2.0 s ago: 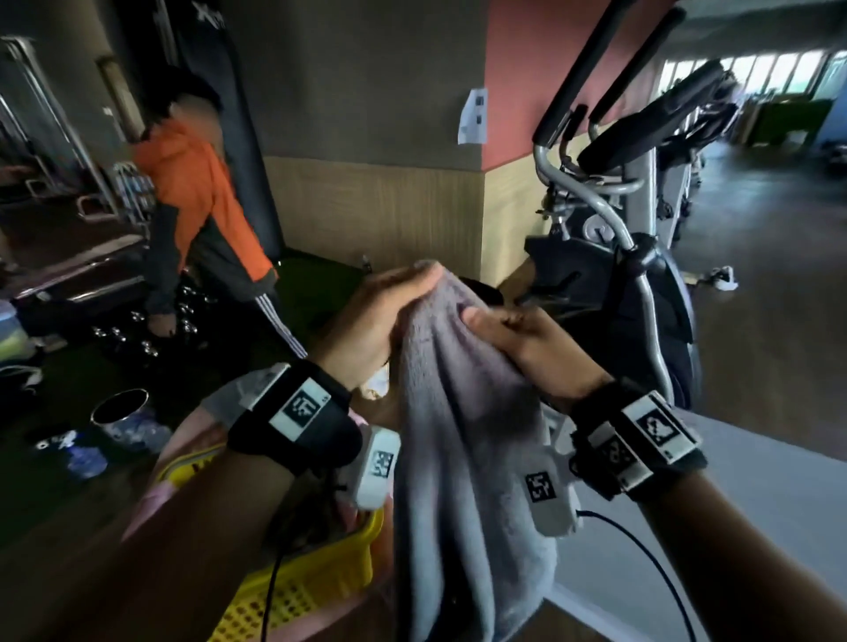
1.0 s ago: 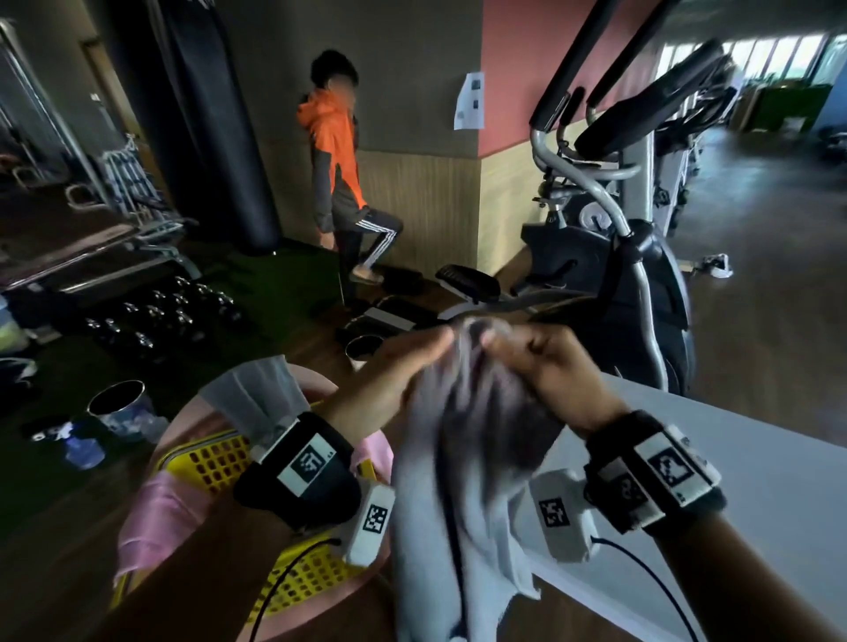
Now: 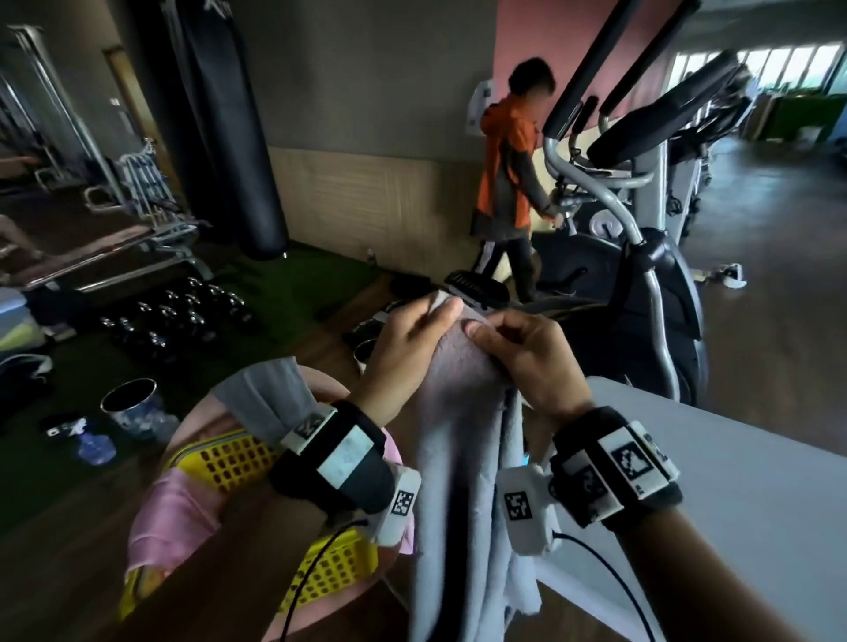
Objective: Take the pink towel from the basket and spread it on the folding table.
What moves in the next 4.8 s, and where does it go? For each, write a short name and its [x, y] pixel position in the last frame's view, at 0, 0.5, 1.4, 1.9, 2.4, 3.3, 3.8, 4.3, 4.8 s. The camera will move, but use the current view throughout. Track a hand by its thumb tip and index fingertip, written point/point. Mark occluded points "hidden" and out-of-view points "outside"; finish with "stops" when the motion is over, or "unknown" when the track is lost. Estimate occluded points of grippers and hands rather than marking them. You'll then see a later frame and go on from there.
gray towel: [467, 477] [466, 483] [480, 441] [488, 439] [561, 446] [472, 304] [488, 280] [569, 424] [662, 485]
left hand: [457, 300]/[455, 329] [500, 333]/[514, 312] [473, 289]/[472, 284] [472, 299]/[473, 306] [555, 310]/[560, 318] [442, 189]/[440, 194] [426, 166]/[416, 194] [594, 483]/[586, 486] [765, 619]/[724, 543]
right hand: [469, 327]/[469, 339] [485, 290]/[482, 295] [492, 289]/[489, 307] [517, 341]/[528, 372] [573, 314]/[569, 330] [516, 177]/[509, 181] [524, 144]/[525, 138] [656, 381]/[657, 384] [736, 467]/[730, 450]

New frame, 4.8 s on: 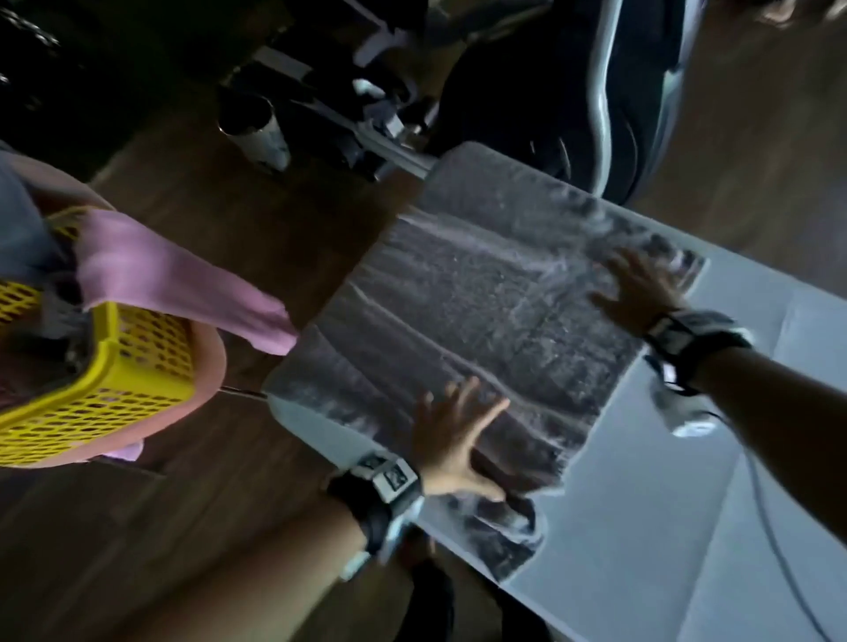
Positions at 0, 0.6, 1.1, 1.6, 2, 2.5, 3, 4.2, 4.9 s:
gray towel: [470, 324] [448, 317] [459, 339] [544, 385] [618, 401] [620, 383] [610, 376] [628, 405] [641, 409]
left hand: [506, 499]/[510, 403] [504, 512]/[522, 402] [595, 564]/[611, 447] outside outside outside outside outside [347, 500]/[370, 484]
right hand: [585, 295]/[598, 266] [538, 331]/[547, 281] [604, 369]/[612, 320] outside outside outside outside outside [549, 629]/[545, 601]

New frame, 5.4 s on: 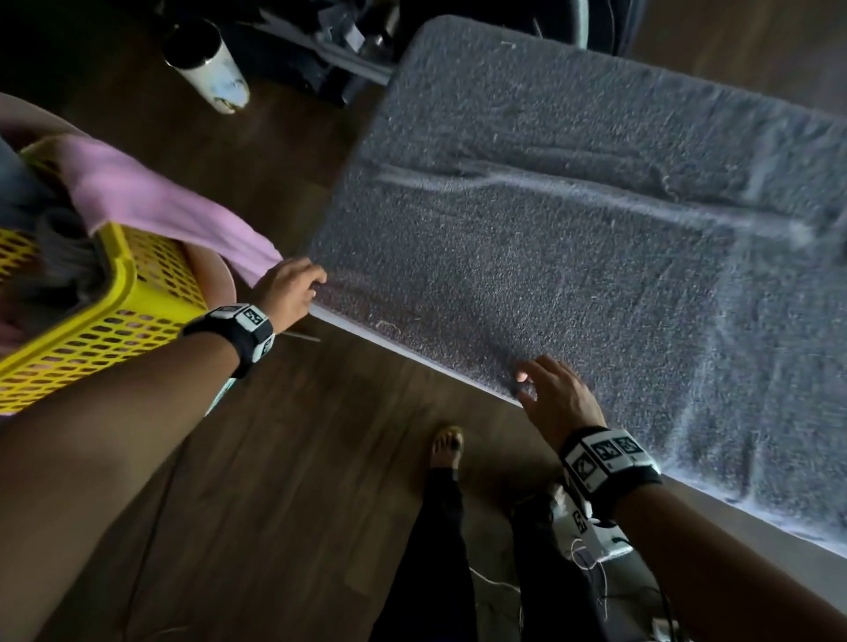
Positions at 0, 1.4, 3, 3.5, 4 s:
gray towel: [609, 258] [628, 296] stops

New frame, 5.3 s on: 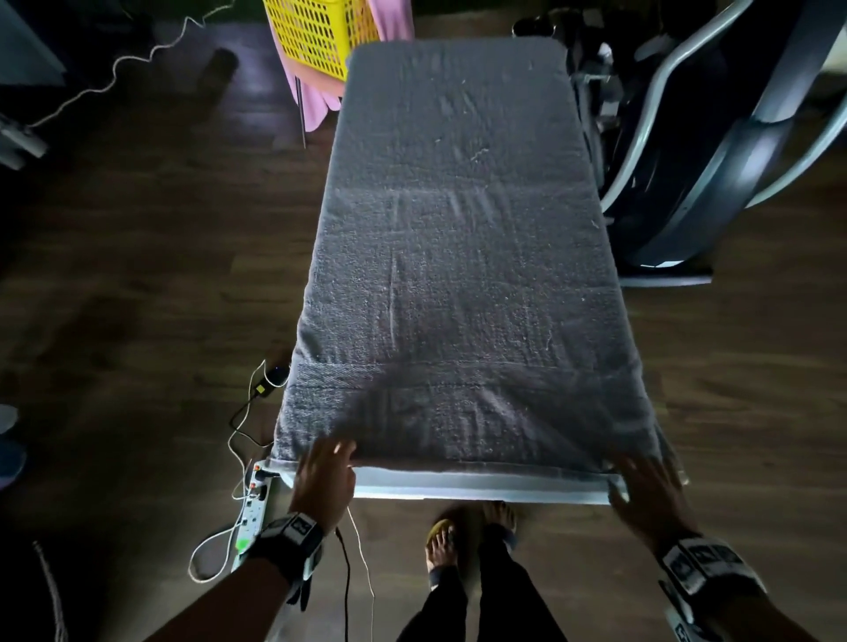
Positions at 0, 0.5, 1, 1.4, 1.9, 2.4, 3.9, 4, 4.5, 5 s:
left hand: [339, 487]/[350, 456] [313, 473]/[323, 455] [304, 475]/[317, 464] [299, 493]/[313, 475] [289, 486]/[301, 471] [309, 462]/[309, 450] [304, 460]/[303, 440] [317, 480]/[317, 455] [318, 455]/[315, 465] [315, 476]/[325, 444]
right hand: [612, 489]/[611, 464] [598, 488]/[593, 472] [625, 488]/[616, 483] [652, 513]/[640, 493] [662, 498]/[655, 491] [646, 473]/[644, 460] [646, 472]/[634, 461] [634, 490]/[622, 468] [629, 475]/[622, 470] [624, 479]/[620, 453]

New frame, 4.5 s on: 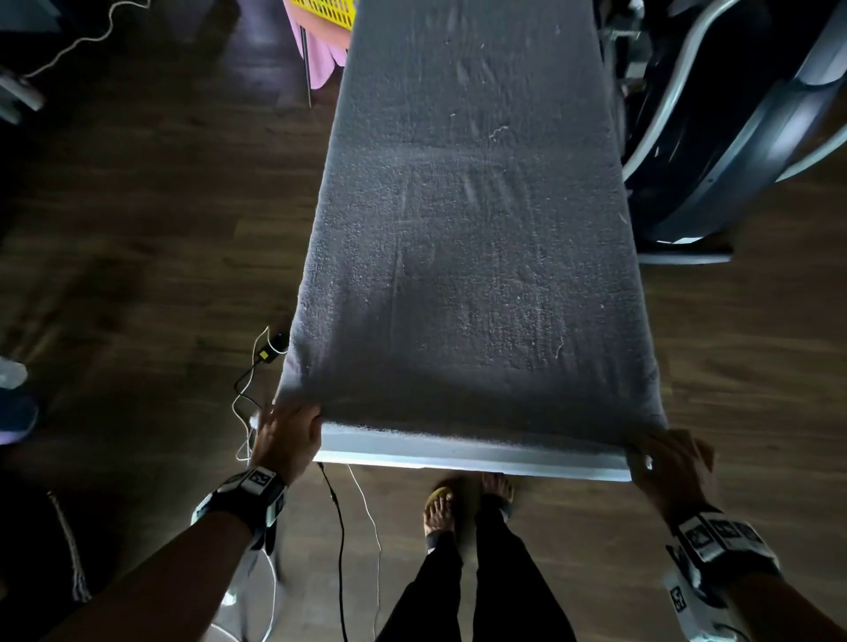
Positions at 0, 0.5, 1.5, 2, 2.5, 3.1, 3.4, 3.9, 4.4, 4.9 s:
left hand: [316, 421]/[314, 430] [314, 441]/[324, 410] [317, 424]/[325, 410] [318, 437]/[326, 405] [318, 394]/[318, 378] [324, 393]/[326, 378] [318, 422]/[326, 381] [326, 399]/[325, 402] [322, 396]/[334, 371] [334, 390]/[334, 387]
right hand: [633, 452]/[626, 447] [628, 456]/[625, 430] [626, 446]/[617, 426] [618, 447]/[614, 428] [620, 412]/[615, 394] [613, 412]/[612, 396] [606, 437]/[607, 401] [605, 415]/[603, 398] [616, 409]/[601, 380] [609, 398]/[600, 382]

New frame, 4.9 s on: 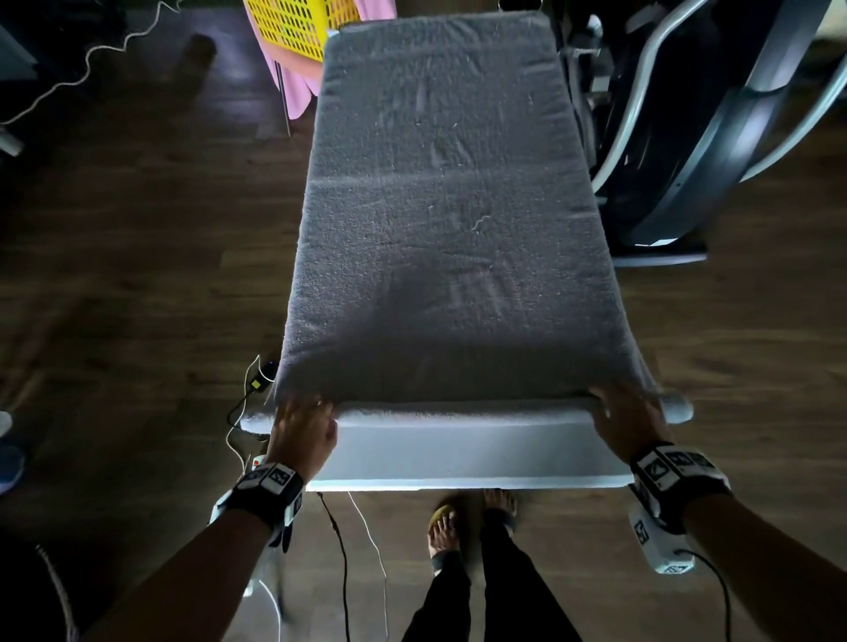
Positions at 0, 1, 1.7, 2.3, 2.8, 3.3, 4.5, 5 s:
gray towel: [453, 238] [451, 233] [448, 233] [453, 263] [455, 272] [461, 254] [451, 251] [450, 247]
left hand: [326, 418]/[325, 415] [338, 425]/[333, 397] [337, 440]/[337, 392] [326, 490]/[331, 473] [333, 512]/[330, 462] [334, 431]/[326, 426] [336, 455]/[338, 418] [330, 409]/[326, 390]
right hand: [596, 405]/[586, 390] [580, 415]/[585, 398] [588, 433]/[583, 393] [597, 495]/[590, 460] [595, 484]/[595, 441] [599, 408]/[589, 392] [593, 447]/[581, 414] [582, 391]/[579, 366]

